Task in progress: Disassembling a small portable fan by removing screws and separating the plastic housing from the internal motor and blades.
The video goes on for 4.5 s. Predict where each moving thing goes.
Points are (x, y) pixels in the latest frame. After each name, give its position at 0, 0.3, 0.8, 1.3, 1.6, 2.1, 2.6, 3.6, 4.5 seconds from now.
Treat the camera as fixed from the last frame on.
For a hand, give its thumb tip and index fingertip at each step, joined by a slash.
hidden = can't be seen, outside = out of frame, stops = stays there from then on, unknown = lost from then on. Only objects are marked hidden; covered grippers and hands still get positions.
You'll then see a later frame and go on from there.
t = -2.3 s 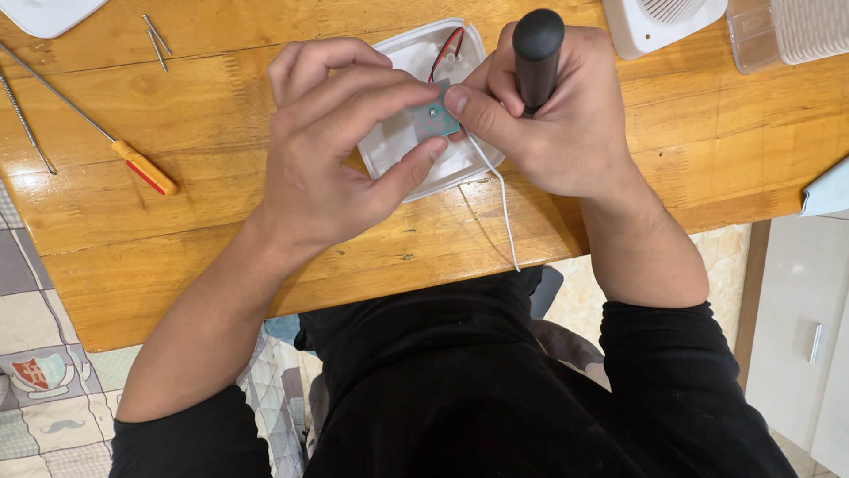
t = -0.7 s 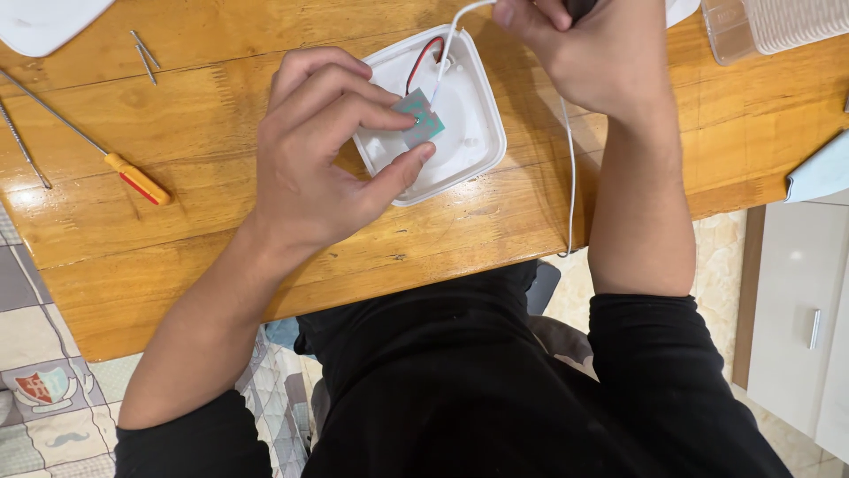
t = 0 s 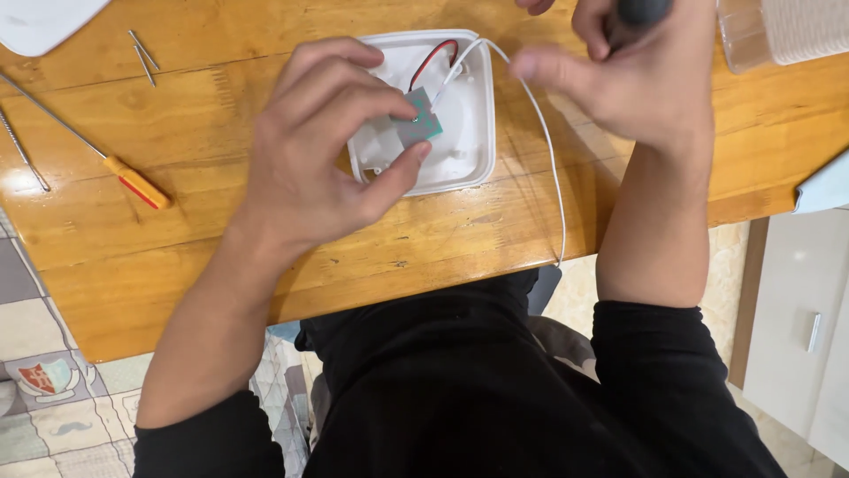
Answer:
black-handled screwdriver: (631, 19) (527, 115) (501, 151) (511, 150) (517, 149) (516, 138) (516, 127) (517, 119) (514, 130)
left hand: (425, 136)/(405, 118) (427, 135)/(404, 111) (416, 137)/(399, 94) (403, 233)/(365, 46) (412, 195)/(376, 63) (400, 173)/(373, 83) (403, 169)/(374, 92) (420, 206)/(371, 94) (417, 197)/(383, 63)
right hand: (501, 54)/(567, 41) (480, 209)/(532, 125) (421, 140)/(499, 149) (425, 138)/(502, 148) (428, 139)/(506, 148) (428, 132)/(507, 143) (430, 129)/(505, 135) (429, 132)/(504, 135) (427, 134)/(501, 140)

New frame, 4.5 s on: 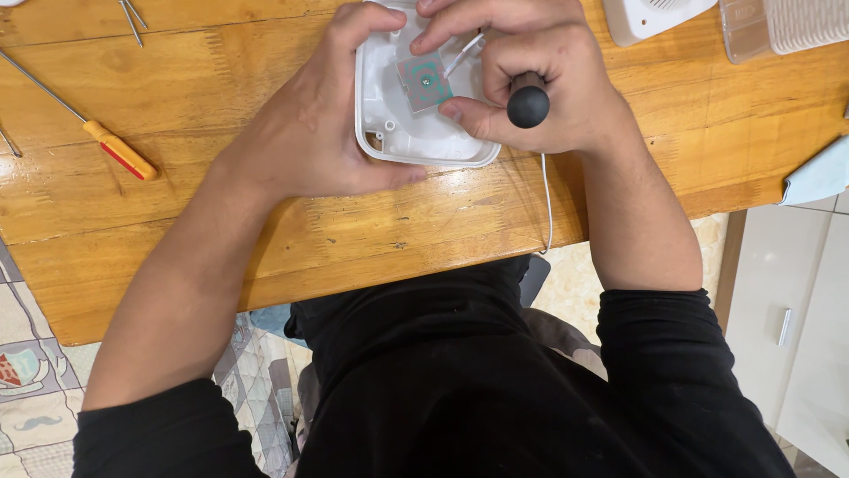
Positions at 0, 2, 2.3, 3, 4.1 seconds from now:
white plastic fan housing: (428, 82) (447, 81) stops
small green circuit board: (424, 82) (442, 78) stops
black-handled screwdriver: (528, 100) hidden outside (541, 35) (513, 22)
left hand: (422, 174)/(393, 25) (439, 93)/(430, 74) (440, 97)/(433, 79) (443, 97)/(434, 78) (446, 97)/(439, 73)

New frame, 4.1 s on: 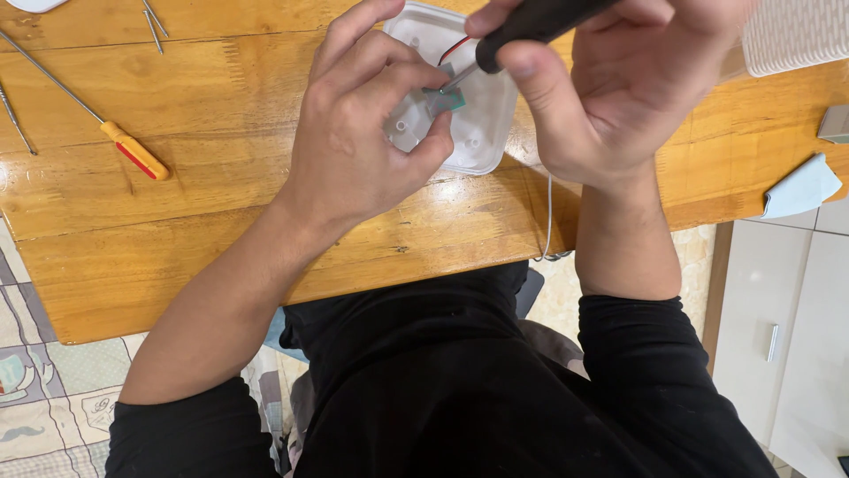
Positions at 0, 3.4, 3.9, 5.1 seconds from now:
left hand: (449, 106)/(444, 83) (450, 122)/(437, 77) (442, 114)/(447, 78) (438, 110)/(461, 78)

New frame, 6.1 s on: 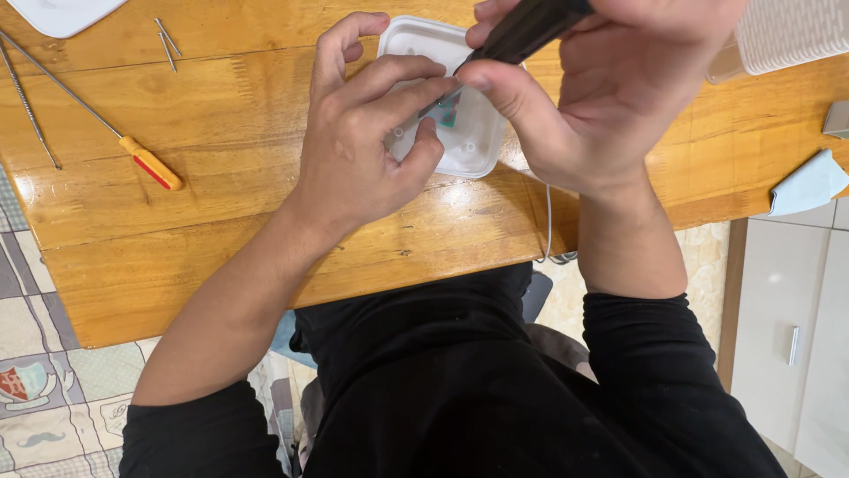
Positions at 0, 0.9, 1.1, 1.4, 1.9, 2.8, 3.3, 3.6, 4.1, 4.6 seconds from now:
black-handled screwdriver: (504, 44) (501, 47) (498, 46) (496, 44) (495, 45) (499, 36) (506, 35) (506, 36) (509, 30) (644, 67)
left hand: (430, 115)/(457, 81) (430, 115)/(456, 83) (430, 114)/(455, 83) (430, 115)/(457, 81) (431, 115)/(456, 84) (433, 117)/(457, 84) (440, 116)/(459, 82) (453, 119)/(454, 90) (451, 116)/(455, 86) (441, 121)/(444, 102)
right hand: (477, 65)/outside (501, 66)/(598, 13) (472, 77)/(579, 12) (465, 72)/(591, 12) (487, 62)/(596, 1) (477, 41)/outside (496, 45)/outside (501, 30)/outside (497, 21)/outside outside/(655, 33)

